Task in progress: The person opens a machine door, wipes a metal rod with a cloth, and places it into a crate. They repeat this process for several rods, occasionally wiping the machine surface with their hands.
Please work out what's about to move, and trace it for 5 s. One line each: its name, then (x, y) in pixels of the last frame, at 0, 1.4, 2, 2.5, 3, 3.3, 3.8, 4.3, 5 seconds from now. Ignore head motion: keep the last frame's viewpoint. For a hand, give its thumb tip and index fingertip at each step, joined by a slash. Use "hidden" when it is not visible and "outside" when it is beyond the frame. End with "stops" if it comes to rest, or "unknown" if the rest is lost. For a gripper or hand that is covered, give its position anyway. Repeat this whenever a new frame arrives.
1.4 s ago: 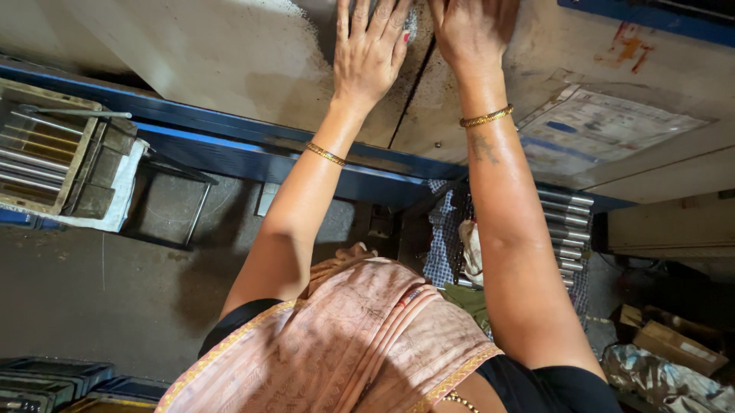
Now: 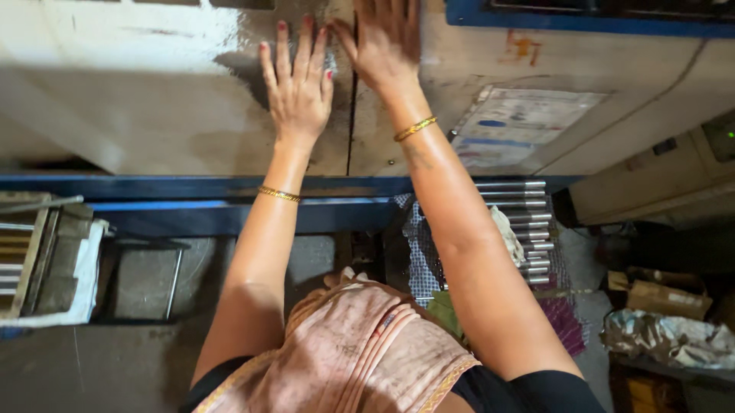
left hand: (330, 71)/(321, 28) (346, 6)/outside (352, 7)/outside stops
right hand: (331, 20)/outside (350, 11)/outside (352, 6)/outside stops

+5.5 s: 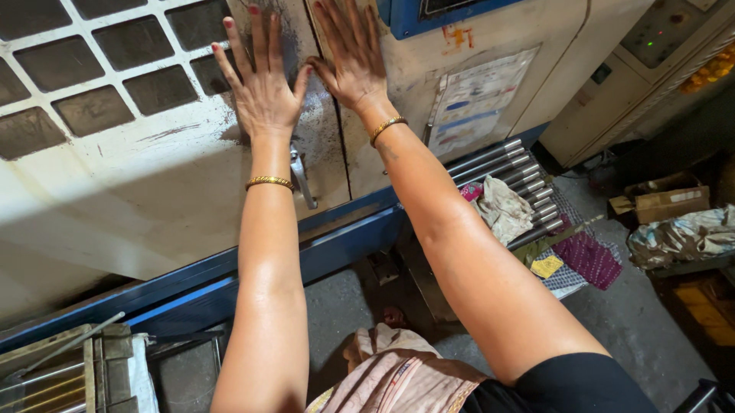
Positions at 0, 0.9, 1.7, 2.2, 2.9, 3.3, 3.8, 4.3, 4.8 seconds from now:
left hand: (311, 65)/(271, 21) (285, 52)/(253, 13) (270, 65)/(245, 36) (275, 96)/(255, 62) (278, 134)/(272, 101) (279, 135)/(274, 102) (280, 138)/(278, 108) (286, 140)/(286, 112) (287, 142)/(289, 113)

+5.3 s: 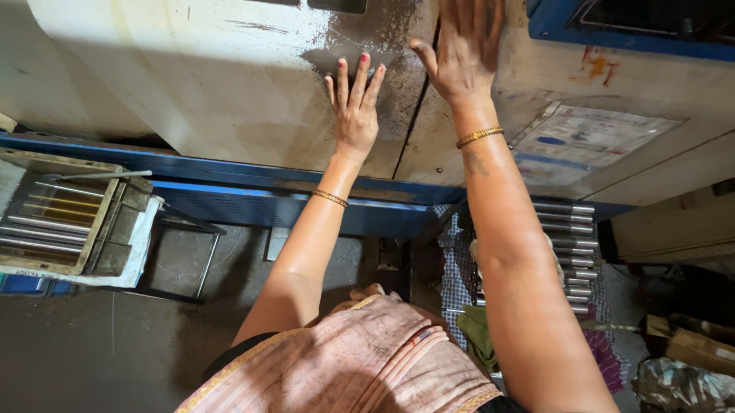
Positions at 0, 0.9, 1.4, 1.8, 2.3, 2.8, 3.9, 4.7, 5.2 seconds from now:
right hand: (407, 40)/outside (415, 43)/outside (440, 32)/(456, 38) (435, 30)/(458, 43) (441, 31)/(440, 23) (426, 26)/(443, 9) stops

